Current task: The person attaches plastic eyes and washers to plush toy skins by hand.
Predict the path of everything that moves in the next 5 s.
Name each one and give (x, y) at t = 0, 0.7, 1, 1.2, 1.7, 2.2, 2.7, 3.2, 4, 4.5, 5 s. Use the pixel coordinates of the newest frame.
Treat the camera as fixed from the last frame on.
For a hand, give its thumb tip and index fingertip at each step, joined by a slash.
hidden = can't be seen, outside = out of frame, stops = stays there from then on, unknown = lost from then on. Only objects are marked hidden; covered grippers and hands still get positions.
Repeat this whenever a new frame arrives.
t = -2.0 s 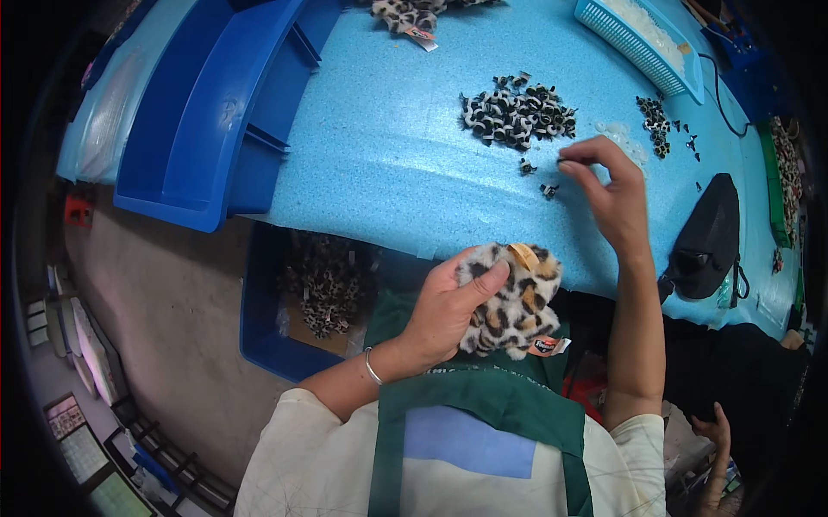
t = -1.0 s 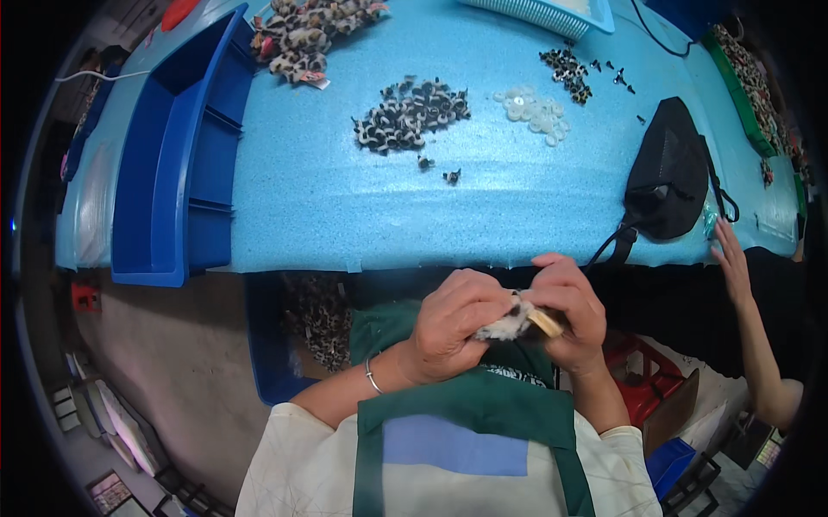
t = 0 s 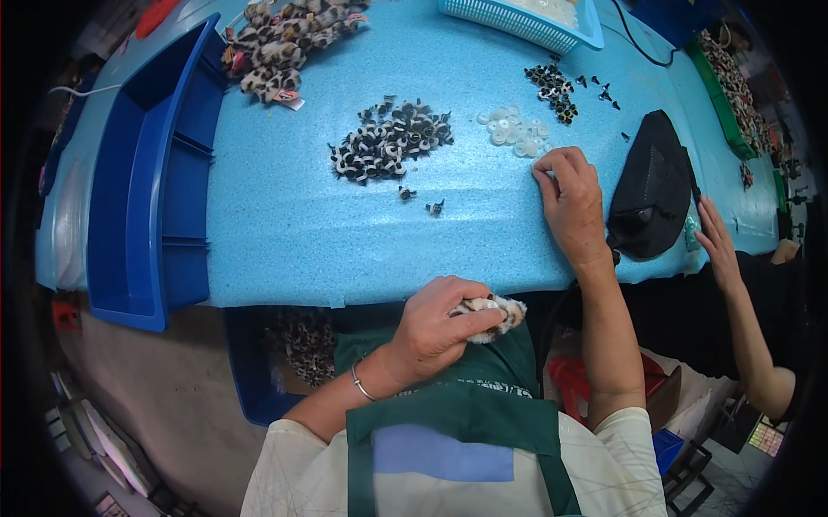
leopard-print plush toy skin: (490, 317) (476, 339) (483, 341) (495, 345) (505, 338) (506, 343) (490, 340) (468, 329) (466, 346) (451, 342) (440, 324)
black plastic toy eye: (435, 207) (435, 207) (435, 207) (435, 207) (435, 207) (435, 207) (435, 207) (435, 207) (435, 207) (435, 207) (470, 226)
translucent plastic washer: (538, 168) (484, 314) hidden hidden hidden hidden hidden hidden hidden hidden hidden
left hand: (461, 331)/(499, 310) (466, 341)/(495, 333) (460, 341)/(494, 325) (482, 343)/(492, 327) (475, 335)/(499, 316) (476, 330)/(494, 323) (484, 323)/(490, 301) (466, 323)/(459, 300) (479, 350)/(474, 314) (452, 362)/(453, 330) (429, 311)/(436, 288)
right hand: (540, 175)/(542, 164) (499, 312)/(490, 301) (496, 360)/(493, 318) (500, 341)/(498, 319) (508, 331)/(507, 308) (518, 328)/(514, 311) (520, 307)/(521, 295) (506, 337)/(529, 320) (487, 338)/(494, 324) (475, 302)/(483, 298) (480, 231)/(486, 212)

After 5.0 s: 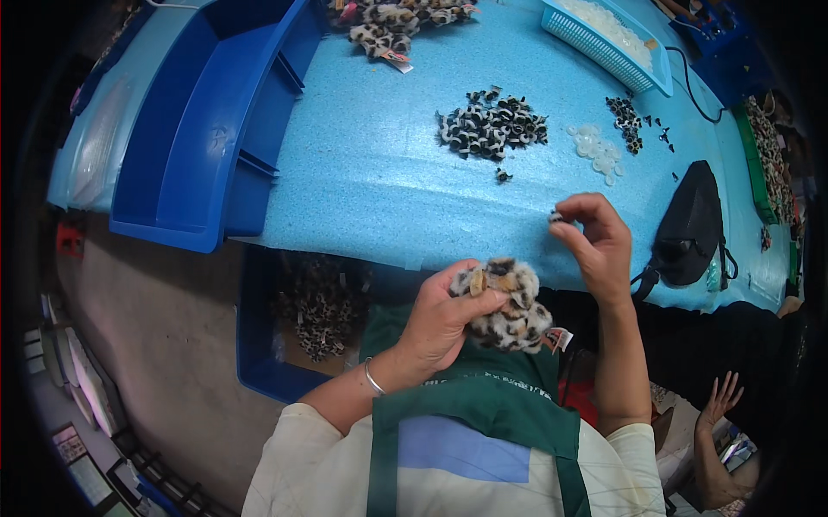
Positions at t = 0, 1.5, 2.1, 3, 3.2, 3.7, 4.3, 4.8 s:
leopard-print plush toy skin: (505, 305) (545, 351) (545, 348) (531, 335) (526, 320) (532, 305) (528, 321) (535, 335)
translucent plastic washer: hidden hidden hidden hidden hidden (603, 185) (543, 291) hidden
left hand: (499, 290)/(505, 271) (534, 360)/(557, 351) (532, 356)/(550, 345) (531, 342)/(545, 331) (521, 320)/(541, 311) (517, 310)/(542, 300) (522, 325)/(541, 319) (520, 334)/(543, 321)
right hand: (550, 227)/(560, 211) (550, 358)/(568, 352) (549, 343)/(563, 333) (547, 340)/(562, 331) (531, 341)/(542, 330) (605, 190)/(612, 183) (551, 297)/(548, 288) (529, 348)/(551, 310)

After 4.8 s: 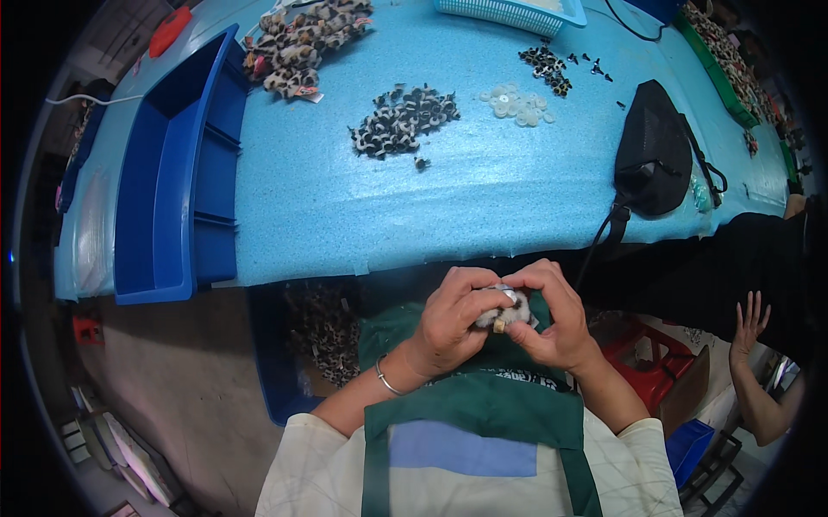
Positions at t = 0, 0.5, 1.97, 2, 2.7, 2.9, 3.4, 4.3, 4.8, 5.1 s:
leopard-print plush toy skin: (505, 310) (521, 304) (505, 297) (505, 299) (509, 320) (509, 324) (457, 291) (486, 316) (505, 309) (520, 327)
black plastic toy eye: (422, 164) (422, 164) (422, 164) (422, 164) (422, 164) (422, 164) (427, 167) (498, 325) hidden hidden
left hand: (493, 312)/(506, 293) (503, 310)/(518, 279) (489, 273)/(507, 265) (491, 274)/(508, 266) (505, 324)/(525, 296) (510, 341)/(523, 300) (408, 257)/(452, 246) (488, 308)/(502, 281) (487, 319)/(494, 297) (492, 341)/(509, 322)
right hand: (504, 325)/(512, 281) (522, 300)/(520, 278) (517, 304)/(540, 294) (513, 303)/(536, 293) (525, 290)/(520, 281) (529, 288)/(527, 282) (441, 176)/(440, 160) (508, 321)/(511, 306) (510, 314)/(514, 300) (517, 319)/(523, 304)

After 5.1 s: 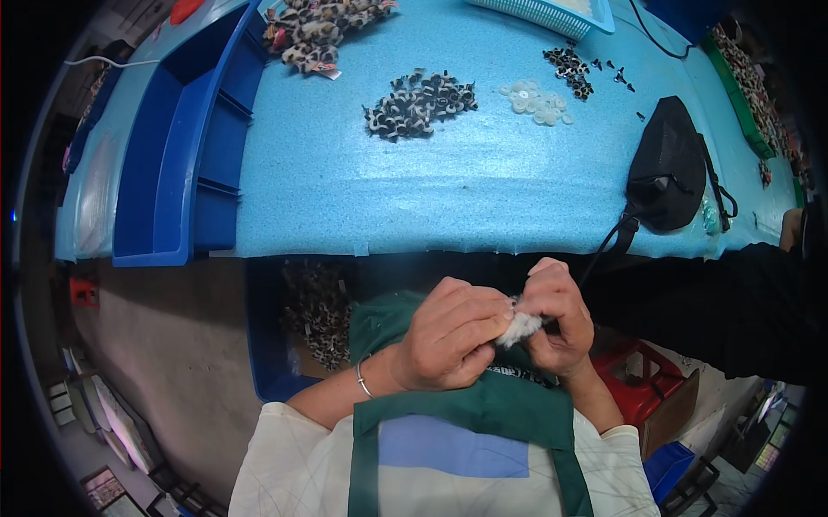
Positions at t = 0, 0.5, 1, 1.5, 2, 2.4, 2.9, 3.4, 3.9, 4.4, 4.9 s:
leopard-print plush toy skin: (517, 326) (506, 314) (499, 284) (501, 304) (505, 318) (496, 318) (474, 301) (472, 300) (492, 327) (490, 291) (500, 311)
translucent plastic washer: hidden hidden (576, 121) (507, 257) (512, 290) (496, 297) hidden hidden hidden hidden hidden
left hand: (488, 337)/(507, 319) (495, 321)/(505, 300) (480, 300)/(498, 281) (470, 313)/(503, 301) (481, 318)/(512, 312) (472, 318)/(500, 310) (455, 287)/(461, 281) (460, 282)/(464, 277) (480, 303)/(490, 275) (470, 292)/(489, 269) (471, 308)/(497, 293)
right hand: (515, 317)/(523, 302) (518, 317)/(524, 304) (581, 123)/(583, 116) (515, 264)/(516, 255) (521, 291)/(515, 284) (509, 332)/(504, 292) (481, 298)/(478, 270) (481, 286)/(477, 270) (511, 275)/(503, 276) (492, 315)/(514, 301) (520, 294)/(519, 279)

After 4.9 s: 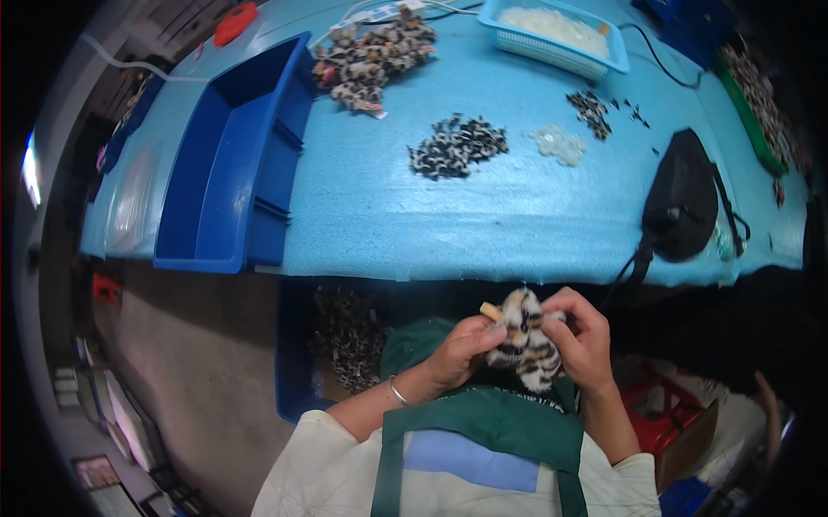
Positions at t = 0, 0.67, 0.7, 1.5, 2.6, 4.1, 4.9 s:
leopard-print plush toy skin: (524, 339) (337, 346) (338, 349) hidden hidden hidden hidden
leopard-print plush toy skin: hidden hidden hidden (460, 26) (492, 317) (523, 352) (496, 328)
left hand: (498, 334)/(521, 323) (373, 359)/(365, 355) (374, 362)/(366, 358) (426, 294)/(417, 263) (454, 271)/(483, 277) (502, 354)/(537, 332) (493, 318)/(497, 305)
right hand: (542, 322)/(542, 309) (471, 93)/(464, 85) (466, 76)/(460, 69) (468, 27)/(467, 15) (527, 318)/(532, 304) (545, 321)/(539, 331) (490, 194)/(488, 179)

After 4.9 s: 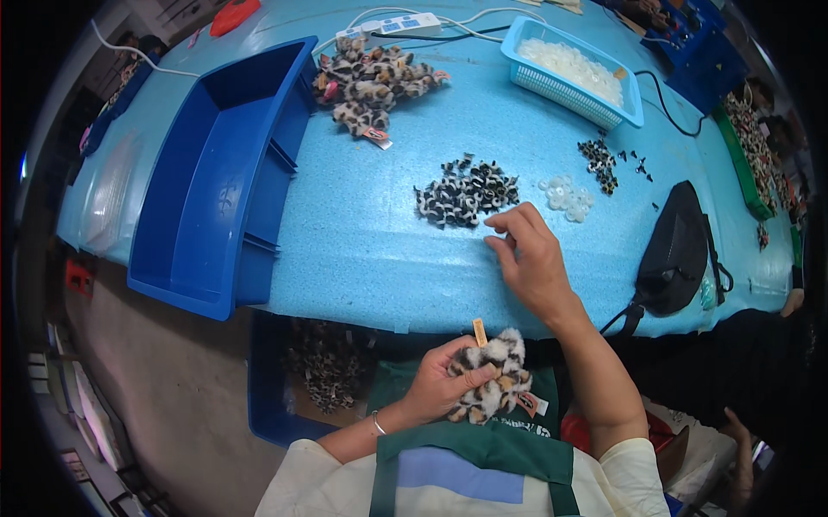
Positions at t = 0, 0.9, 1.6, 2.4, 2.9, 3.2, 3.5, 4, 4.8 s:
leopard-print plush toy skin: (490, 376) (498, 359) (522, 361) (541, 383) (538, 390) (537, 375) (534, 369) (534, 355) (498, 351)
translucent plastic washer: hidden hidden hidden hidden hidden hidden hidden (564, 215) (529, 275)
left hand: (488, 367)/(492, 353) (492, 340)/(502, 322) (523, 361)/(522, 341) (535, 387)/(547, 372) (533, 389)/(538, 379) (538, 387)/(539, 367) (539, 377)/(540, 357) (501, 366)/(538, 353) (483, 362)/(506, 355)
right hand: (494, 241)/(494, 226) (526, 369)/(527, 357) (538, 361)/(540, 349) (545, 380)/(562, 376) (542, 379)/(557, 379) (550, 369)/(561, 359) (555, 371)/(559, 359) (574, 228)/(572, 217) (525, 276)/(528, 268)

